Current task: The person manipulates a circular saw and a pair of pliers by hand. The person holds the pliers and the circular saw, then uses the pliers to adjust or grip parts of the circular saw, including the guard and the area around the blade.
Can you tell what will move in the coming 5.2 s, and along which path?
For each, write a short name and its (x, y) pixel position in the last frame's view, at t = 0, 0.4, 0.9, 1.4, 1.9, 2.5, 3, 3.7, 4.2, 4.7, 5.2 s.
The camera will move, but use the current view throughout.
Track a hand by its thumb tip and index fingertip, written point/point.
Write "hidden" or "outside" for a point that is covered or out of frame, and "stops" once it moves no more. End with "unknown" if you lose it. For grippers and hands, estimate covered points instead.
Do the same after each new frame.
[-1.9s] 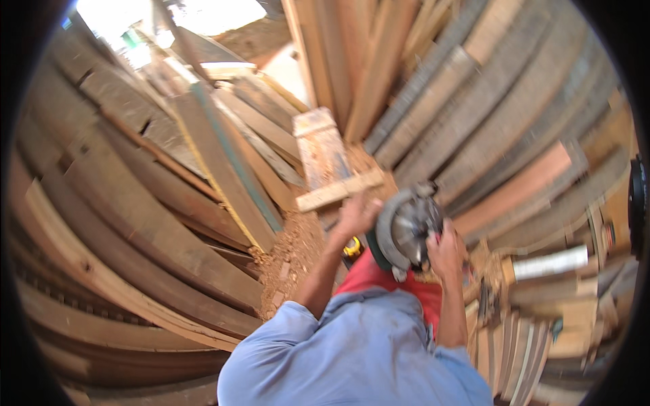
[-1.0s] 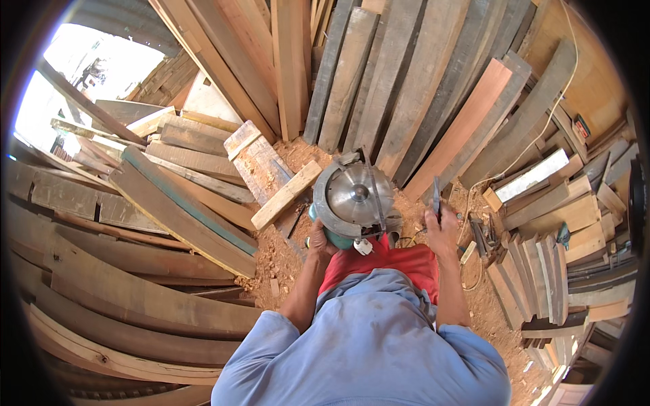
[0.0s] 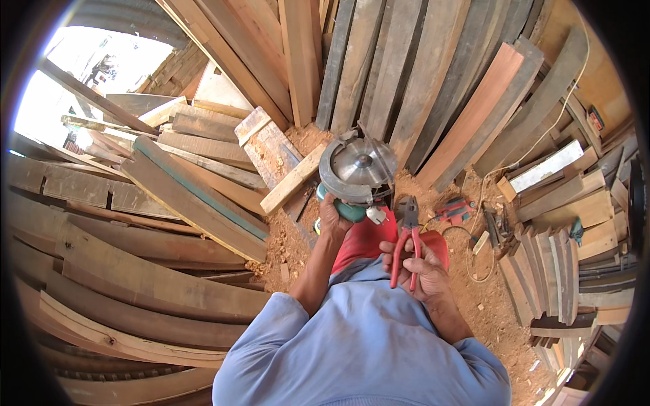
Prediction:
red-handled pliers: (409, 231) (370, 239) (374, 232) (384, 229) (383, 230) (385, 230) (383, 230) (383, 229) (407, 235) stops
right hand: (408, 265)/(404, 241) (385, 278)/(369, 243) (382, 269)/(370, 243) (389, 265)/(390, 262) (394, 259)/(384, 249) (385, 263)/(385, 262) (399, 257)/(384, 246) (395, 258)/(387, 253) (410, 252)/(404, 252) (412, 249)/(405, 249) (418, 253)/(412, 257)

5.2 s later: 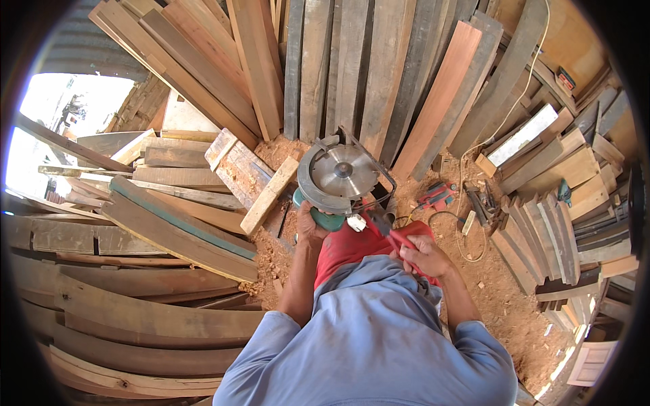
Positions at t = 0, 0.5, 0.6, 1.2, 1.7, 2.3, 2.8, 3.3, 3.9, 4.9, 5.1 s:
circular saw with green handle: (337, 180) (333, 186) (329, 187) (320, 191) (327, 196) (332, 192) (330, 193) (323, 197) (321, 186) (325, 184) (328, 182)
red-handled pliers: (392, 234) (407, 227) (408, 223) (432, 205) (416, 211) (417, 218) (407, 226) (408, 224) (397, 241) (362, 247) (363, 242)
left hand: (315, 199)/(316, 199) (306, 202)/(315, 191) (304, 203)/(314, 192) (296, 208)/(307, 196) (301, 210)/(314, 198) (307, 207)/(316, 196) (304, 206)/(315, 196) (298, 213)/(312, 200) (303, 205)/(309, 192) (307, 204)/(315, 191) (312, 204)/(315, 199)
right hand: (403, 250)/(397, 255) (412, 243)/(408, 242) (410, 240)/(407, 238) (425, 222)/(424, 226) (410, 231)/(409, 235) (410, 239)/(411, 244) (403, 246)/(405, 250) (405, 243)/(407, 249) (413, 270)/(407, 265) (376, 272)/(372, 272) (378, 268)/(374, 269)

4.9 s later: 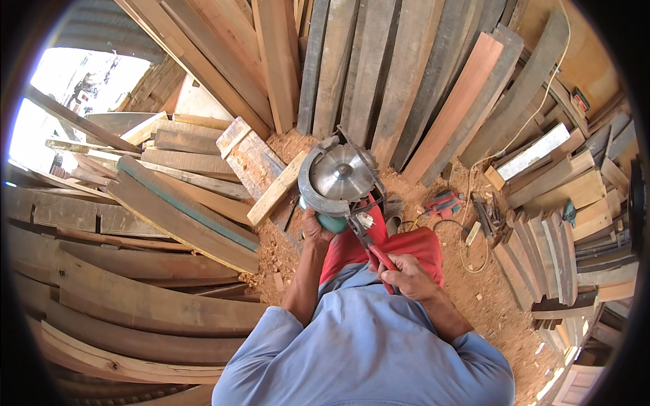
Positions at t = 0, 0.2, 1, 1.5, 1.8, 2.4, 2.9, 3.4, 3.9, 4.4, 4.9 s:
circular saw with green handle: (337, 181) (340, 179) (354, 174) (356, 175) (357, 173) (362, 172) (358, 172) (341, 179) (329, 182) (346, 178) (352, 176)
red-handled pliers: (370, 247) (372, 242) (382, 236) (386, 238) (385, 236) (396, 234) (393, 233) (390, 240) (387, 241) (382, 241) (388, 242)
left hand: (318, 200)/(326, 187) (322, 200)/(325, 195) (333, 194)/(333, 195) (335, 193)/(337, 197) (336, 193)/(337, 195) (344, 188)/(345, 193) (341, 188)/(343, 192) (321, 202)/(325, 195) (313, 202)/(319, 189) (328, 201)/(328, 198) (334, 199)/(334, 195)
right hand: (382, 274)/(378, 273) (385, 269)/(380, 270) (399, 254)/(391, 262) (393, 261)/(387, 262) (398, 258)/(392, 260) (407, 252)/(401, 254) (411, 253)/(396, 243) (408, 277)/(392, 253) (404, 273)/(388, 252) (399, 270)/(387, 256) (403, 271)/(391, 258)

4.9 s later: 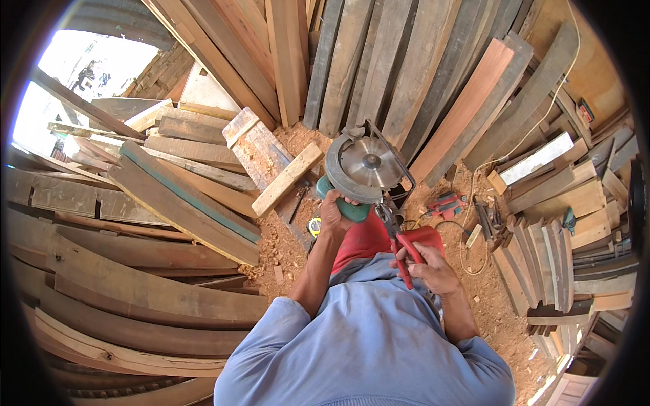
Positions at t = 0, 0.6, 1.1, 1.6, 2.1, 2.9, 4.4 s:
circular saw with green handle: (363, 171) (371, 170) (374, 169) (385, 172) (381, 171) (376, 170) (385, 174)
red-handled pliers: (397, 238) (401, 234) (404, 234) (411, 237) (407, 235) (410, 235) (410, 240)
left hand: (343, 193)/(344, 188) (350, 186)/(352, 190) (353, 187)/(353, 190) (363, 186)/(363, 189) (358, 184)/(359, 188) (354, 185)/(354, 189) (363, 187)/(361, 186)
right hand: (411, 267)/(400, 254) (411, 261)/(405, 261) (411, 260)/(405, 257) (414, 260)/(411, 266) (420, 255)/(413, 263) (419, 267)/(410, 248) (417, 265)/(417, 272)

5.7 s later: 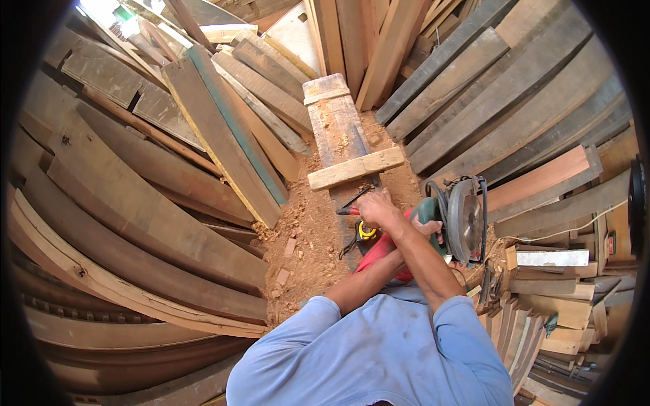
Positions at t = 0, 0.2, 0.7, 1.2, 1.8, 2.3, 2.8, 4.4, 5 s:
circular saw with green handle: (457, 220) (454, 215) (448, 210) (453, 208) (451, 207) (448, 203) (459, 212) (458, 198) (457, 211)
red-handled pliers: (353, 211) (348, 210) (339, 218) (344, 216) stops
left hand: (441, 222)/(438, 225) (438, 220)/(435, 222) (425, 217)/(425, 219) (427, 218)/(426, 217) (429, 209)/(428, 211) (425, 208)/(423, 210) (429, 214)/(433, 207) (416, 196)/(429, 195) (424, 203)/(430, 200)
right hand: (368, 214)/(365, 212) (372, 217)/(367, 214) (359, 222)/(356, 215) (388, 241)/(384, 230) (441, 264)/(446, 248) (439, 252)/(457, 236) (427, 256)/(447, 239) (418, 202)/(423, 193) (417, 191)/(425, 164)

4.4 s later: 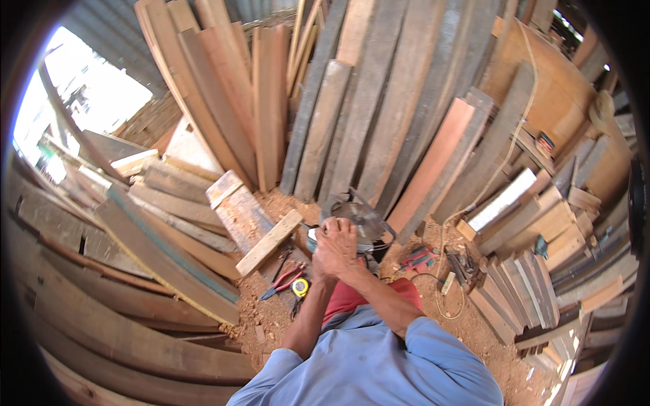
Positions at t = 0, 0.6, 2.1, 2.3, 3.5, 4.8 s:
circular saw with green handle: (355, 221) (358, 232) (349, 250) (350, 252) (357, 250) (355, 243)
left hand: (323, 240)/(334, 233) (328, 242)/(335, 236) (320, 264)/(331, 262) (320, 265)/(330, 262) (329, 263)/(338, 260) (327, 254)/(332, 249)
right hand: (317, 244)/(319, 235) (311, 237)/(307, 213) (378, 240)/(369, 238) (376, 239)/(367, 237) (372, 244)/(362, 242) (390, 260)/(381, 259)

